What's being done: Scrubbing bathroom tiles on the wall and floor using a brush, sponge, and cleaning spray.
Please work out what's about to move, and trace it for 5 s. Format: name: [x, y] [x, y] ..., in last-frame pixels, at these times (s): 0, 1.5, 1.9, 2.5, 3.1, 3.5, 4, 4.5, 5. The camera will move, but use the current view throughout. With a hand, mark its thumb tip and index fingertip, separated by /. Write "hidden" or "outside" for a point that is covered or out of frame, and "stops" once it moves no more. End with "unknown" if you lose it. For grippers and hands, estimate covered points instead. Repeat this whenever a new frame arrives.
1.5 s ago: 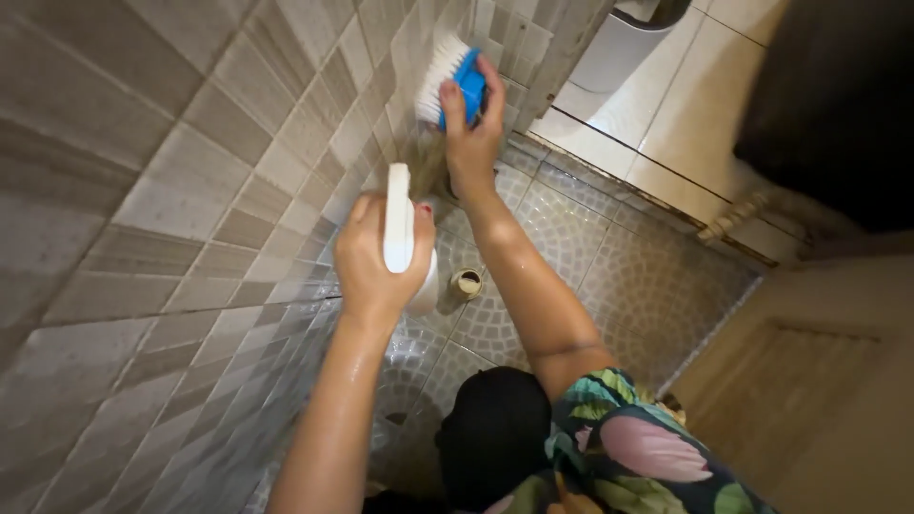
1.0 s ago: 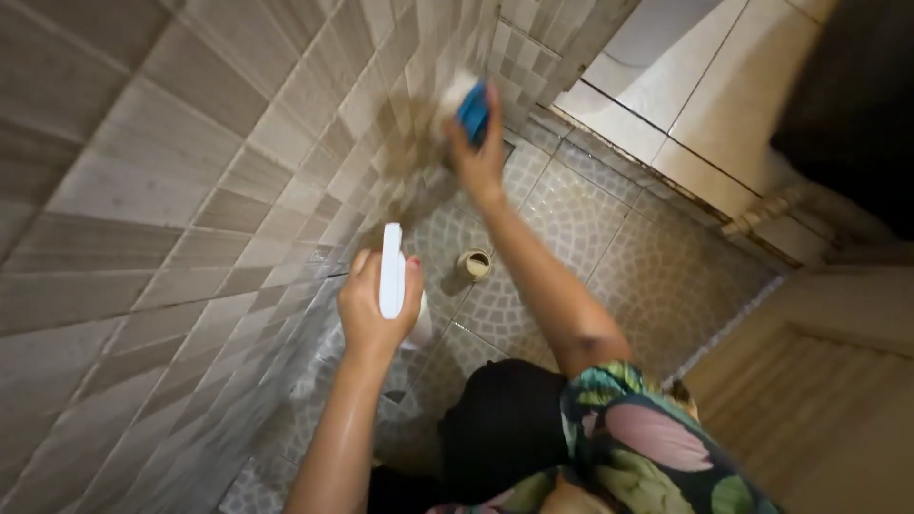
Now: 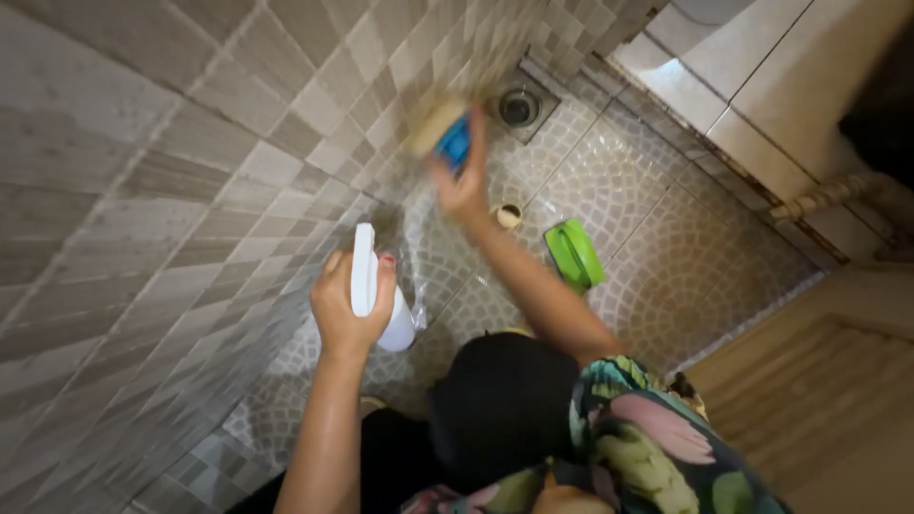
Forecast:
white spray bottle: [373, 286] [430, 212] [437, 202] [434, 187] [397, 235] [401, 243] [414, 235] [483, 134] [460, 184]
round blue scrub brush: [446, 134] [454, 144] [456, 131] [499, 128] [426, 145] [457, 139] [491, 99] [522, 93] [528, 31]
left hand: [385, 257]/[375, 256] [448, 192]/[439, 189] [458, 182]/[446, 179] [453, 162]/[438, 171] [415, 215]/[406, 210] [417, 228]/[410, 223] [429, 218]/[424, 215] [508, 102]/[487, 113] [482, 160]/[470, 158]
right hand: [415, 176]/[456, 120] [451, 143]/[478, 126] [455, 134]/[479, 118] [491, 138]/[507, 117] [413, 166]/[465, 110] [453, 138]/[473, 126] [472, 125]/[494, 112] [515, 105]/[540, 91] [504, 57]/[543, 29]

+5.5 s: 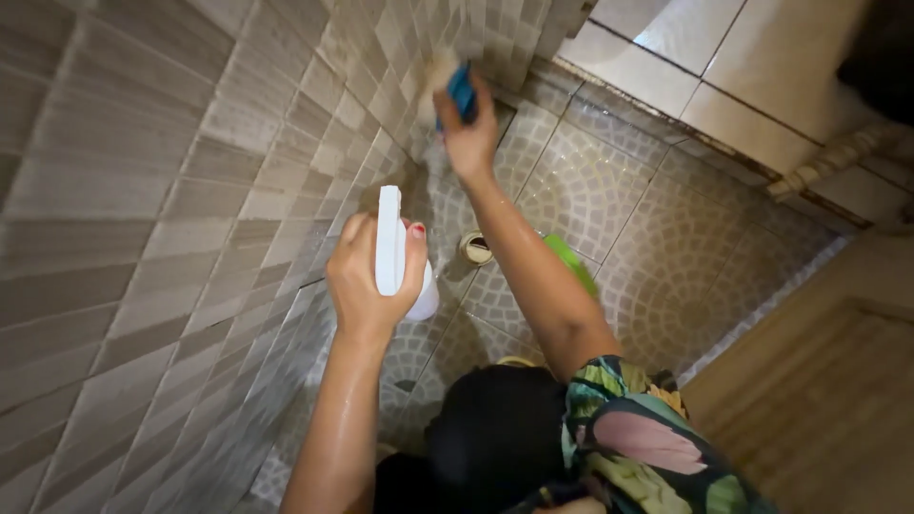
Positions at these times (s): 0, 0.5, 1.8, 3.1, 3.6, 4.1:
white spray bottle: [396, 254] [393, 242] [380, 267] [374, 299] [371, 285] [363, 312]
round blue scrub brush: [453, 93] [466, 41] [453, 58] [437, 146] [434, 397] [434, 397]
green handled scrubbing sponge: [570, 263] [570, 263] [570, 263] [570, 263] [570, 263] [563, 246]
left hand: [416, 232]/[404, 232] [415, 223]/[400, 220] [399, 249]/[389, 242] [389, 277]/[379, 272] [385, 262]/[370, 263] [381, 292]/[364, 304]
right hand: [437, 90]/[467, 62] [456, 62]/[477, 48] [416, 117]/[451, 72] [420, 160]/[444, 136] [457, 297]/[455, 266] [553, 259]/[573, 236]

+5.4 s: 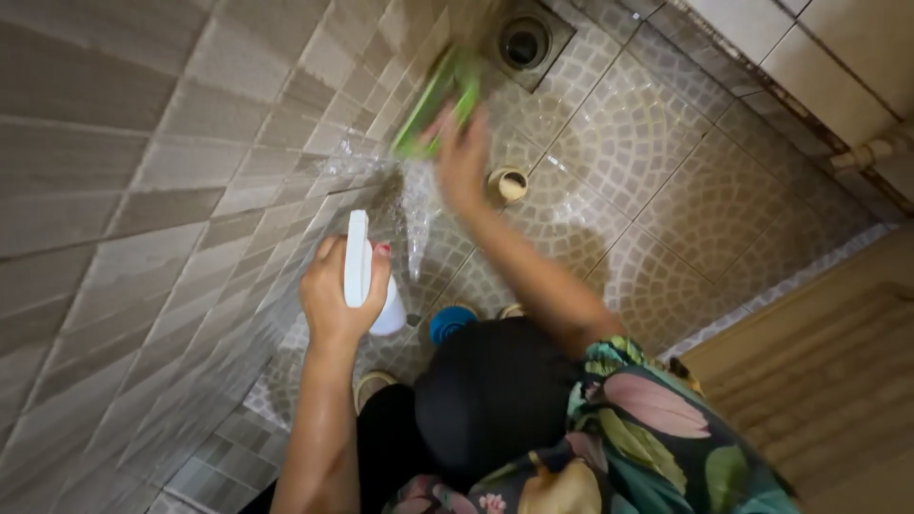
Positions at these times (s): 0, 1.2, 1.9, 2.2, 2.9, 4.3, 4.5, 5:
white spray bottle: [363, 274] [368, 292] [356, 283] [359, 295] [359, 289] [413, 230] [413, 219] [465, 174]
green handled scrubbing sponge: [436, 104] [382, 189] [395, 147] [411, 153] [356, 198] [490, 41] [491, 46] outside
left hand: [384, 248]/[372, 249] [388, 271]/[377, 263] [380, 267]/[370, 261] [378, 267]/[366, 260] [380, 267]/[371, 256] [434, 221]/[427, 210] [433, 206]/[426, 193] [485, 152]/[477, 140]
right hand: [435, 131]/[436, 127] [393, 186]/[395, 179] [399, 161]/[415, 150] [409, 155]/[427, 135] [383, 197]/[391, 182] [490, 61]/[507, 41] [485, 62]/[509, 42] [506, 20]/outside

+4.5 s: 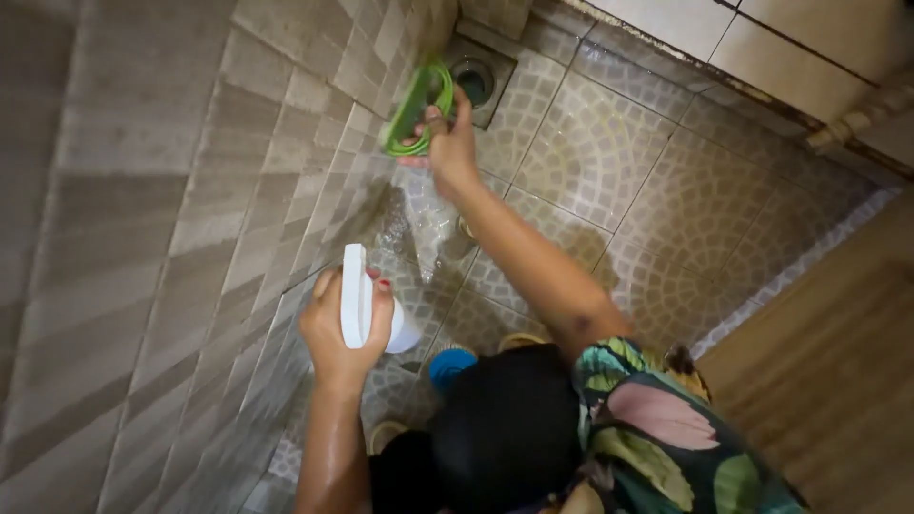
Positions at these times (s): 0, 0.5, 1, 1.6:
white spray bottle: [363, 304] [401, 258] [417, 214] [397, 247]
green handled scrubbing sponge: [420, 109] [417, 54] [440, 19] [428, 25]
left hand: [382, 287]/[373, 275] [417, 231]/[407, 221] [437, 192]/[428, 174] [414, 231]/[407, 216]
right hand: [429, 113]/[450, 86] [434, 75]/[463, 39] [452, 18]/outside [455, 22]/[470, 4]

